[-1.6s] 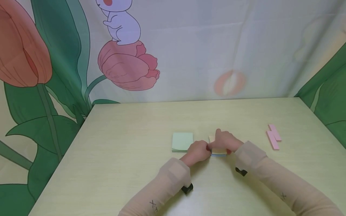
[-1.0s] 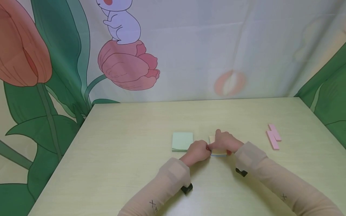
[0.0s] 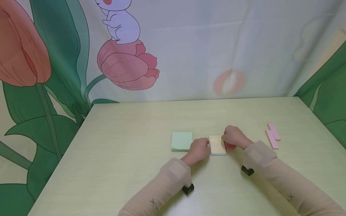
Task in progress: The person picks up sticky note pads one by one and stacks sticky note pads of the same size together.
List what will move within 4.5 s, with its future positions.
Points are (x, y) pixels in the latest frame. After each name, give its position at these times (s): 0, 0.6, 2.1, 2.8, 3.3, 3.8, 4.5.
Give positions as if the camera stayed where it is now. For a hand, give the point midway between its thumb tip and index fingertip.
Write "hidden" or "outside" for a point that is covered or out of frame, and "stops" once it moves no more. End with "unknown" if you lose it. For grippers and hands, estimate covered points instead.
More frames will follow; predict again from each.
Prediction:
right hand: (216, 137) (216, 139) (202, 132) (203, 133) (204, 129) (217, 131) (215, 135)

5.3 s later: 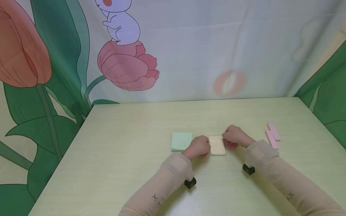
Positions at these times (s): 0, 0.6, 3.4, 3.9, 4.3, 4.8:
narrow pink sticky note pad: (271, 140) (271, 140) hidden (269, 143) (268, 143) (266, 145)
left hand: (200, 144) (197, 146) (195, 155) (196, 152) (206, 147) (220, 148)

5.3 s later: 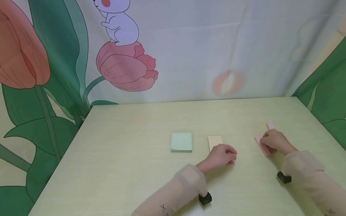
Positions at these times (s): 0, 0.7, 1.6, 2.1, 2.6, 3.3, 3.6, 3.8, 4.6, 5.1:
narrow pink sticky note pad: (262, 146) (258, 149) (245, 154) (241, 155) stops
left hand: (226, 151) (227, 152) (228, 153) (228, 155) (227, 156) (225, 156) (225, 156) (225, 156) (221, 157) (222, 145)
right hand: (248, 139) (244, 142) (233, 146) (230, 147) (228, 147) (228, 147) (233, 142) (235, 139) (251, 126) (257, 127)

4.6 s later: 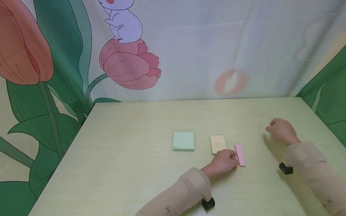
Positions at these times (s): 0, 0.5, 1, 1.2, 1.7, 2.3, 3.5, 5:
narrow pink sticky note pad: (276, 131) (276, 131) (275, 130) (275, 130) (274, 131) (274, 131) (260, 136) (246, 149)
left hand: (224, 157) (225, 144) (225, 147) (225, 151) stops
right hand: (254, 126) (260, 127) (259, 130) (259, 131) (260, 131) (258, 132) (245, 135) (234, 145)

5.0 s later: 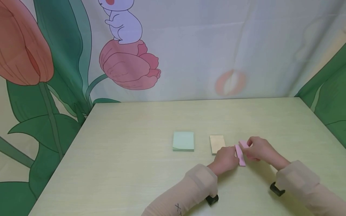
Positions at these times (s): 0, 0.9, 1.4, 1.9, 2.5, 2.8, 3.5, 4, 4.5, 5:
right hand: (234, 145) (231, 146) (228, 145) (229, 143) (232, 147) (231, 147) (230, 147) (233, 152) (232, 155) (233, 157)

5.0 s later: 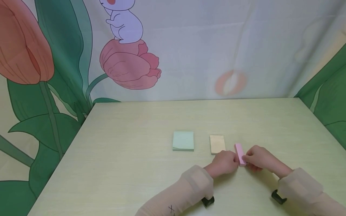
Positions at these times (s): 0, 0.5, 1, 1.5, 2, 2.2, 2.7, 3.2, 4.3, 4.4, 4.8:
left hand: (225, 159) (223, 161) (227, 160) (228, 160) (227, 159) (227, 160) (227, 160) (226, 162) (207, 137) (206, 137) (204, 139)
right hand: (233, 156) (233, 148) (225, 134) (224, 136) (223, 137) (223, 137) (224, 137) (225, 133) (216, 130) stops

